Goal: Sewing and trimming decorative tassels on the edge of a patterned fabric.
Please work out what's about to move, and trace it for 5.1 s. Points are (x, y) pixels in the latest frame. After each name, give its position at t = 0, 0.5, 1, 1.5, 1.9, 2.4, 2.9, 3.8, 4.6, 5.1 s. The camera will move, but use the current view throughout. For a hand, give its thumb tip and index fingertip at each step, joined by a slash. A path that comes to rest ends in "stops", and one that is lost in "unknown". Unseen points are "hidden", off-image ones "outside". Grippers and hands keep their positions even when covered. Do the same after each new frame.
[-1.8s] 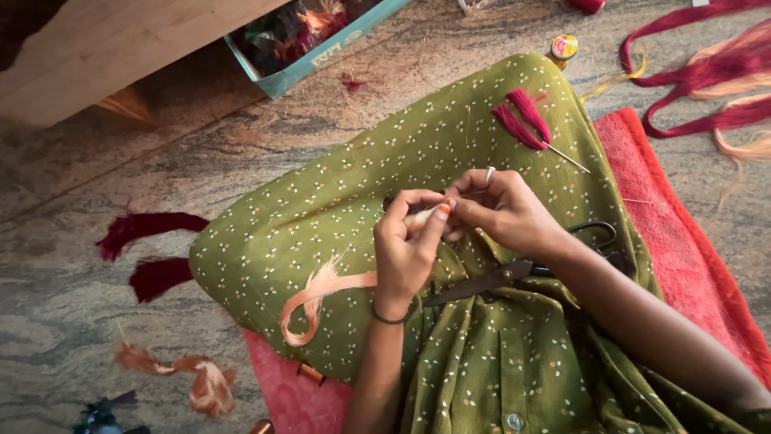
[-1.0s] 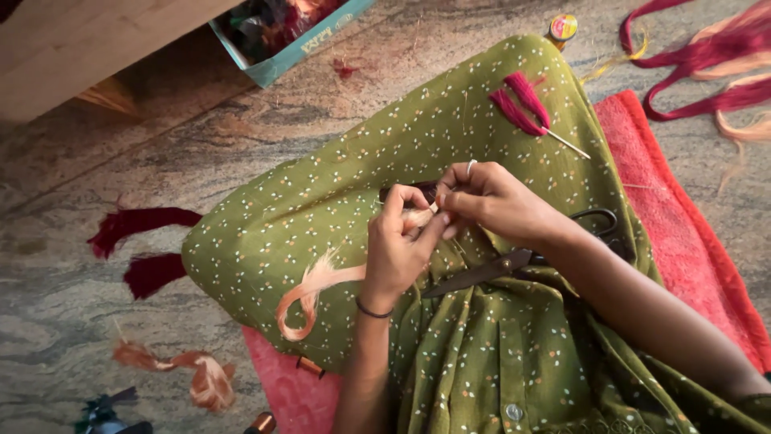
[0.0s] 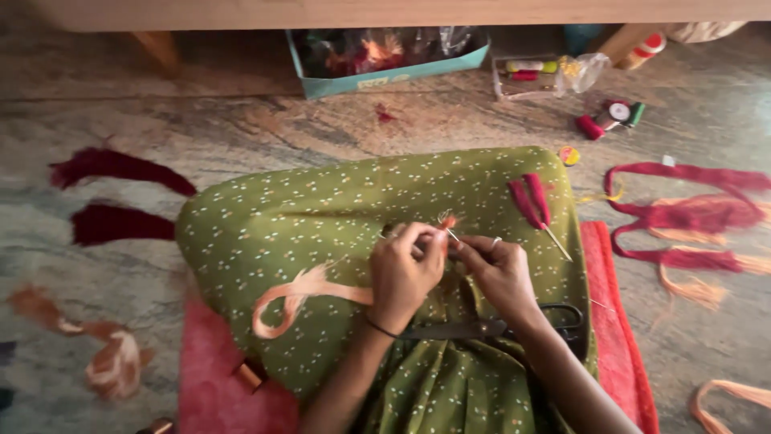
peach silk thread bundle: (325, 288) (340, 285) (339, 288) (343, 281) (348, 282) (362, 269) (405, 264) (484, 233) (276, 201) (295, 217)
long steel needle: (453, 236) (454, 248) (454, 245) (453, 243) (458, 239) (465, 233) (487, 204) (483, 163) (126, 127) (264, 132)
magenta thread bundle with needle: (531, 203) (531, 203) (531, 203) (531, 203) (531, 203) (531, 203) (531, 203) (531, 203) (526, 192) (350, 302)
left hand: (441, 229)/(435, 228) (440, 238)/(443, 238) (438, 241)/(423, 232) (440, 236)/(431, 235) (444, 247)/(440, 251) (450, 238)/(446, 230) (456, 272)/(449, 274) (463, 186)/(483, 176) (171, 153)/(178, 134) (262, 141)/(278, 128)
right hand: (459, 246)/(451, 240) (459, 253)/(459, 243) (461, 241)/(461, 229) (460, 249)/(459, 236) (467, 242)/(463, 229) (473, 242)/(471, 230) (491, 207)/(496, 210) (504, 156)/(500, 144) (528, 243)/(531, 247) (352, 265)/(350, 258)

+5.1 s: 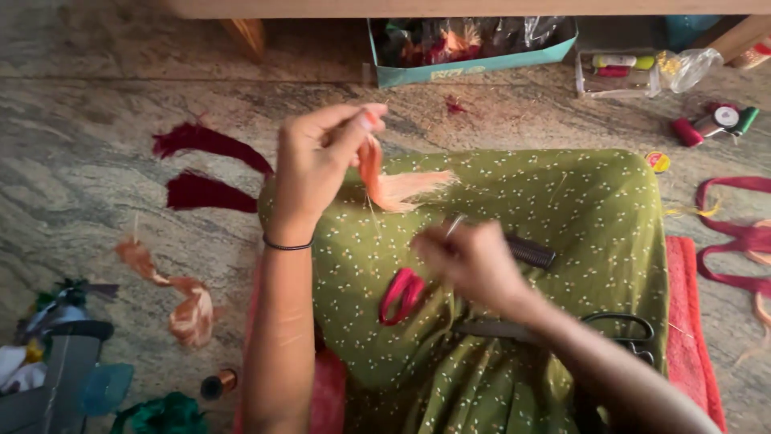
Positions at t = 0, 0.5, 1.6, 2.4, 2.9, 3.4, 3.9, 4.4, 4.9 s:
peach silk thread bundle: (383, 190) (488, 241) (471, 161) (632, 215) (622, 224) (625, 217) (610, 224) (605, 223) (603, 218)
long steel needle: (373, 109) (512, 122) (459, 5) hidden hidden hidden (545, 220) (534, 216) (534, 215)
dark brown comb: (520, 248) (520, 248) (520, 248) (689, 232) (712, 185) (619, 233) (701, 177) (632, 233) (666, 220)
left hand: (367, 118)/(380, 110) (493, 143)/(502, 139) (468, 59)/(479, 56) (579, 235)/(585, 237) (549, 248)/(554, 252) (552, 242)/(556, 250) (534, 232)/(539, 237) (526, 233)/(530, 234) (528, 226)/(528, 225)
right hand: (422, 247)/(419, 241) (529, 96)/(523, 99) (520, 224)/(521, 210) (670, 270)/(666, 262) (681, 231)/(687, 228) (659, 239)/(652, 225) (701, 211)/(702, 212) (665, 249)/(657, 234) (704, 248)/(704, 244)

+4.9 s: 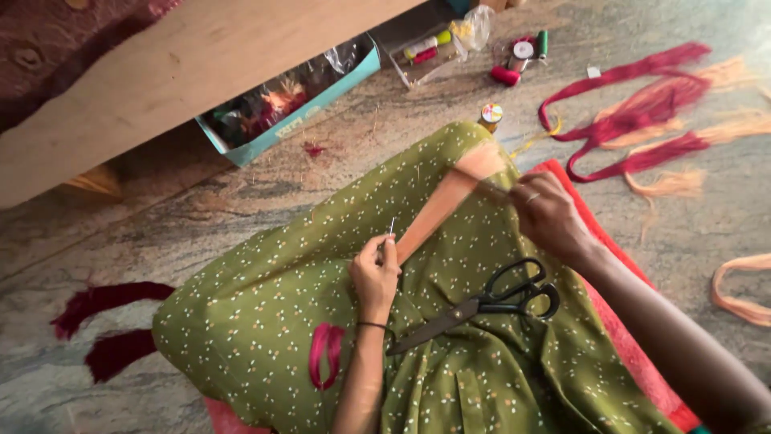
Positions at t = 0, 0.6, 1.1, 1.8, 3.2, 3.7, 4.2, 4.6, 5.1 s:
peach silk thread bundle: (443, 203) (448, 195) (421, 110) (363, 51) (349, 48) (361, 49) (352, 42) stops
long steel needle: (392, 227) (377, 149) (358, 47) outside hidden outside outside hidden hidden
left hand: (390, 240)/(393, 237) (395, 151)/(400, 150) (352, 7)/(354, 15) outside outside outside outside outside outside
right hand: (521, 191)/(519, 188) (482, 163)/(484, 156) (387, 18)/(381, 18) (344, 14)/(342, 5) outside (340, 1)/(340, 0) outside outside outside

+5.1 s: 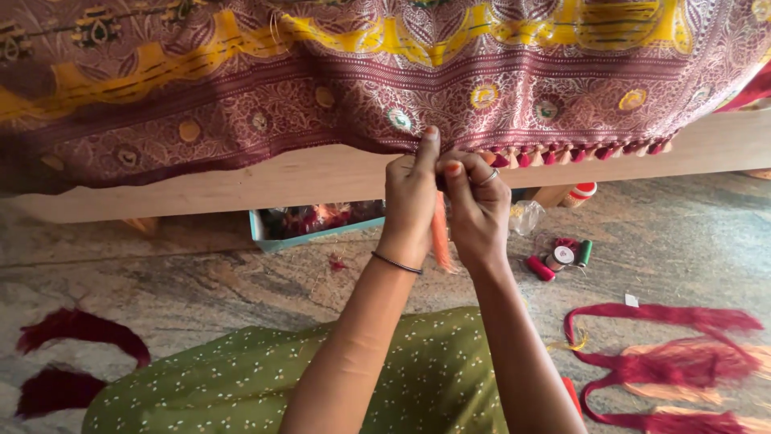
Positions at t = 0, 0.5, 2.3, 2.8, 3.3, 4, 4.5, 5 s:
peach silk thread bundle: (441, 235) (458, 227) (468, 115) (463, 113) (533, 269) (449, 233) (460, 258) (470, 212)
left hand: (430, 134)/(461, 161) (465, 162)/(468, 142) (435, 188)/(457, 172) (449, 185)/(461, 176) (458, 187)/(436, 173) (440, 185)/(422, 180) (448, 184)/(457, 192) (459, 197)/(457, 179)
right hand: (451, 165)/(438, 165) (485, 134)/(481, 133) unknown

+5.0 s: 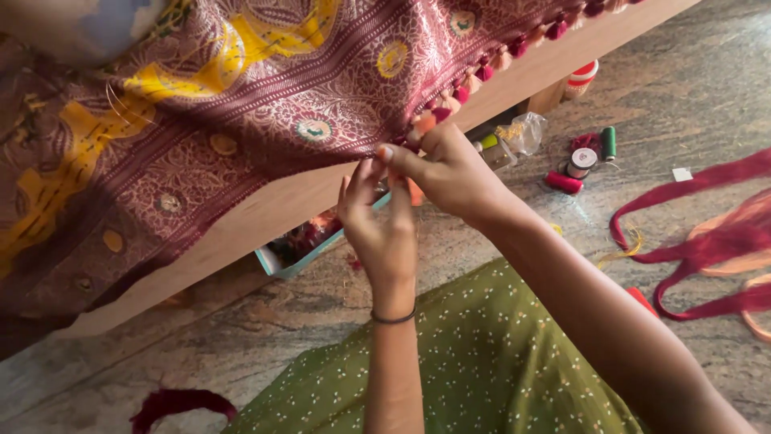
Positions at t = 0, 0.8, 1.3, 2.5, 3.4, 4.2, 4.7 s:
peach silk thread bundle: (414, 187) (436, 219) (445, 213) (404, 189) (399, 192) (391, 200) (410, 212)
dark brown comb: hidden hidden hidden (356, 170) (432, 193) outside outside
left hand: (397, 176)/(389, 158) (375, 206)/(381, 221) (404, 206)/(414, 214) (374, 140)/(390, 141) (377, 149)/(395, 157) (374, 163)/(390, 159) (375, 174)/(375, 164)

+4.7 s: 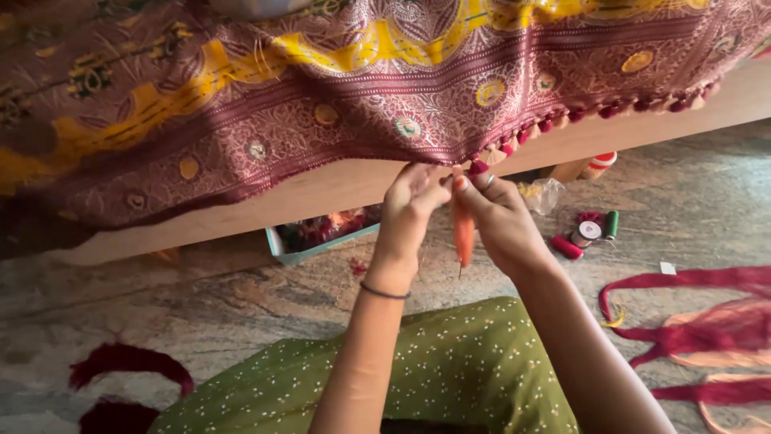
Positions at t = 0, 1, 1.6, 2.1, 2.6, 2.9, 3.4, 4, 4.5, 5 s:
peach silk thread bundle: (463, 227) hidden hidden hidden (455, 209) (457, 216) (447, 202) (448, 211) hidden hidden
thin gold tying thread: (264, 58) (264, 58) (259, 41) (365, 131) (555, 292) outside (538, 242) (455, 159) (465, 145) (438, 156)
left hand: (444, 182)/(448, 173) (447, 169)/(451, 173) (446, 186)/(420, 154) (448, 169)/(449, 169) (457, 165)/(457, 163) (457, 165)/(455, 164) (443, 159)/(442, 156) (445, 162)/(459, 168) (459, 166)/(464, 169) (456, 169)/(456, 167)
right hand: (462, 181)/(447, 193) (393, 61)/(384, 47) (293, 79)/(288, 68) unknown

